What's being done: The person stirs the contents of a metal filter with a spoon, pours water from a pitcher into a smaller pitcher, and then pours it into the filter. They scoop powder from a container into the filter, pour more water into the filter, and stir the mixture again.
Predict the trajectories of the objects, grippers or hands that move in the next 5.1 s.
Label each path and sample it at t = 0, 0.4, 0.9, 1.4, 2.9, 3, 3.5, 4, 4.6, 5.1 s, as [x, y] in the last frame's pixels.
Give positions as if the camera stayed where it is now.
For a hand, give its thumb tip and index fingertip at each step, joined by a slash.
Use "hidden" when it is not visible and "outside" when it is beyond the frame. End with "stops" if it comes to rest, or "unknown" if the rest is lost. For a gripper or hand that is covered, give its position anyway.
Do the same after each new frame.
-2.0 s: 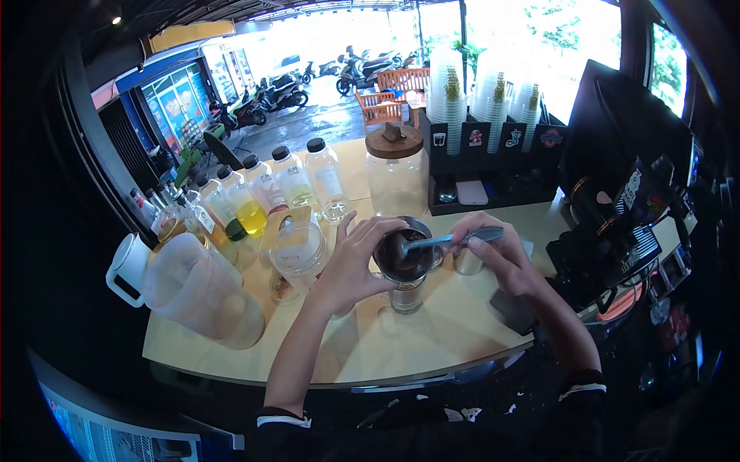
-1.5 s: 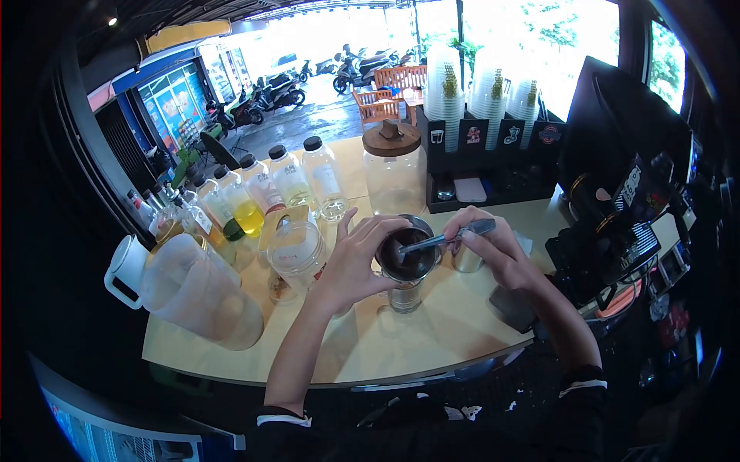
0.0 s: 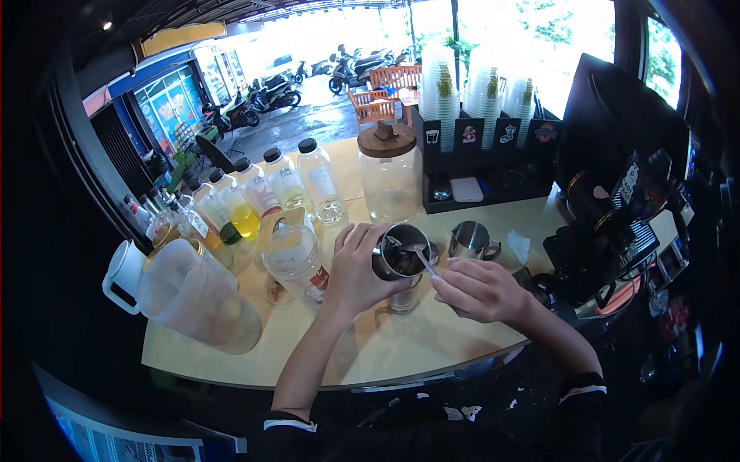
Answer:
metal spoon: [430, 269] [427, 266] [417, 257] [419, 249] [421, 258] [413, 276] [419, 273] [427, 265] stops
left hand: [407, 276]/[393, 226] [409, 275]/[400, 222] [409, 269]/[398, 219] [408, 273]/[397, 220] [398, 282]/[390, 224] [396, 280]/[390, 222] [395, 283]/[395, 223] stops
right hand: [439, 291]/[433, 277] [441, 290]/[428, 272] [421, 287]/[414, 265] [426, 274]/[425, 249] [441, 285]/[425, 265] [436, 299]/[419, 283] [434, 288]/[428, 270] [440, 278]/[432, 263] stops

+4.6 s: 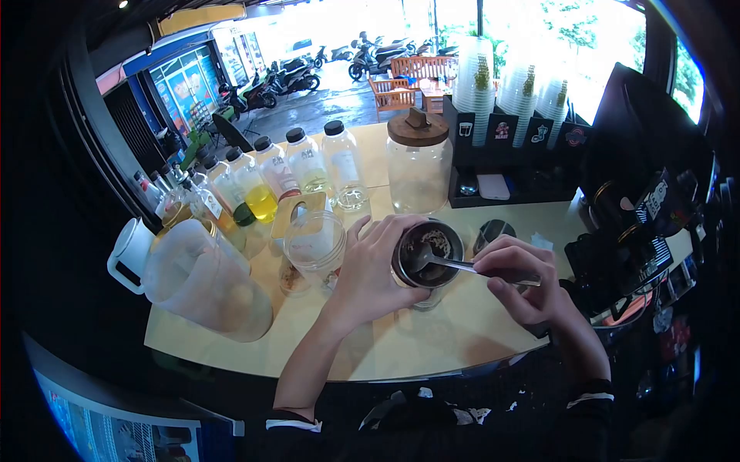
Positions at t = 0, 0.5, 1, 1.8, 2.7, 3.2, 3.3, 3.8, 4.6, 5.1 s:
metal spoon: [468, 267] [469, 265] [464, 253] [471, 243] [462, 250] [459, 257] [460, 253] [457, 244] [459, 237] [399, 211]
left hand: [423, 286]/[421, 219] [424, 286]/[423, 218] [421, 277]/[419, 213] [421, 272]/[428, 217] [434, 271]/[431, 209] [432, 275]/[434, 212] [431, 275]/[430, 211] [429, 277]/[423, 217] [434, 235]/[453, 217] [406, 208]/[402, 199]
right hand: [482, 279]/[478, 263] [485, 276]/[480, 262] [479, 273]/[476, 254] [487, 232]/[476, 240] [479, 280]/[467, 258] [480, 288]/[463, 267] [479, 283]/[465, 261] [475, 270]/[466, 245] [481, 244]/[479, 224] [514, 246]/[513, 251]

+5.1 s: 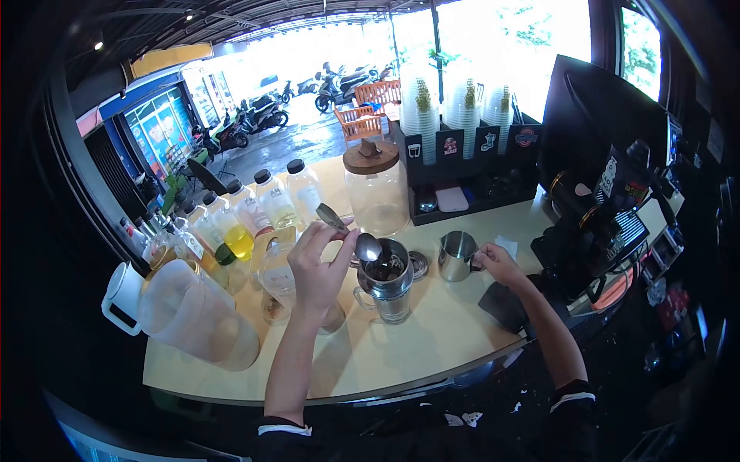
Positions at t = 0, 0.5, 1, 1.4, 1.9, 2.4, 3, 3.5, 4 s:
metal spoon: [348, 233] [335, 237] [338, 238] [339, 239] [341, 240] [342, 242] [347, 243] [337, 246] [340, 250]
small steel pitcher: [457, 256] [444, 226] [407, 217] [394, 216] [392, 218] [393, 221] [394, 222] [388, 222] [387, 221]
left hand: [354, 230]/[349, 223] [340, 233]/[332, 226] [344, 234]/[336, 228] [345, 236]/[337, 230] [346, 236]/[338, 231] [348, 236]/[339, 233] [351, 238]/[343, 237] [339, 240]/[332, 238] [343, 245]/[337, 243]
right hand: [475, 251]/[475, 256] [462, 203]/[466, 209] [411, 192]/[423, 191] [391, 194]/[411, 189] [390, 199]/[407, 190] [392, 204]/[412, 192] [393, 203]/[407, 191] [388, 203]/[407, 192] [384, 201]/[403, 192]

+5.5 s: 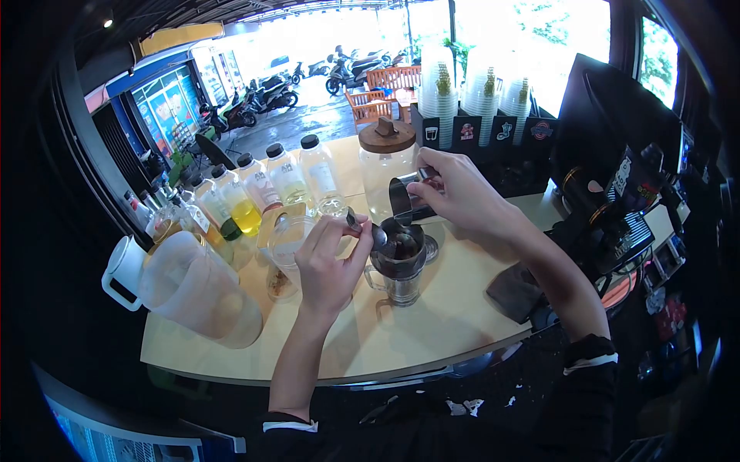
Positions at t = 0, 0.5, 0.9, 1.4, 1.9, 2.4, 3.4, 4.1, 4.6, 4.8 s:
metal spoon: [363, 229] [362, 228] [363, 228] [364, 229] [365, 229] [366, 229] [369, 222] [379, 233] [406, 229] [417, 228]
small steel pitcher: [414, 196] [422, 198] [410, 201] [413, 200] [434, 204] [417, 202] [472, 231] [467, 246] stops
right hand: [410, 181]/[430, 174] [422, 181]/[445, 174] [411, 185]/[426, 177] [414, 190]/[426, 179] [436, 196]/[448, 185] [417, 194]/[429, 182] [484, 206]/[492, 215] [488, 234]/[490, 242] [429, 247]/[416, 228] [436, 241]/[426, 228]

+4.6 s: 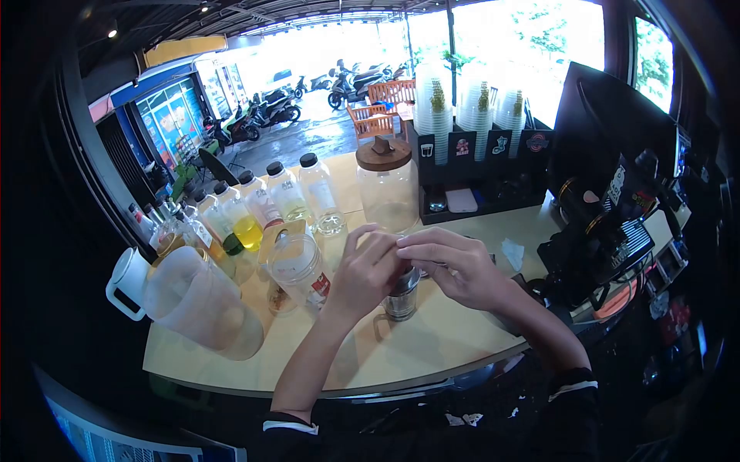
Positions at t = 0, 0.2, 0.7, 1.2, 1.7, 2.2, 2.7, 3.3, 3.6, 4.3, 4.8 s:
metal spoon: [397, 247] [407, 246] [413, 258] [426, 247] [427, 245] [423, 261] [421, 268] [427, 278] [423, 259] [430, 242] [426, 240]
round metal drip filter: [402, 276] [391, 261] [393, 258] [389, 259] [389, 260] [390, 261] [389, 260] [392, 262] stops
small steel pitcher: [460, 263] [458, 265] [447, 273] stops
left hand: [404, 262]/[406, 243] [404, 274]/[376, 225] [402, 283]/[382, 231] [391, 286]/[387, 228] [390, 287]/[388, 232] [393, 290]/[392, 231] [394, 289]/[390, 230] [395, 290]/[396, 232] stops
right hand: [418, 264]/[405, 247] [426, 258]/[415, 246] [435, 261]/[427, 256] [447, 237]/[434, 237] [441, 221]/[429, 228] [433, 251]/[420, 255] [430, 266]/[419, 263] [429, 279]/[417, 281] [442, 251]/[429, 256] [445, 213]/[433, 226] [435, 214]/[424, 227]

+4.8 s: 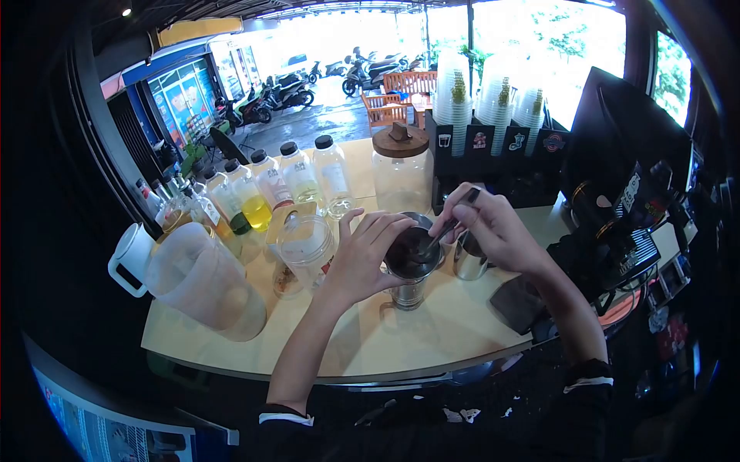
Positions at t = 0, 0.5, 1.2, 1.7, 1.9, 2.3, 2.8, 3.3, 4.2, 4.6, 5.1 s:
metal spoon: [445, 229] [441, 233] [452, 231] [444, 235] [437, 234] [435, 235] [436, 237] [429, 232] [449, 224] [440, 234] [442, 241]
right hand: [456, 202]/[444, 215] [449, 207]/[439, 220] [471, 204]/[458, 213] [453, 219]/[443, 226] [444, 220]/[436, 228] [442, 222]/[433, 228] [439, 228]/[433, 232] [430, 218]/[427, 228] [460, 197]/[448, 214] [443, 223]/[434, 229] [447, 228]/[437, 242]

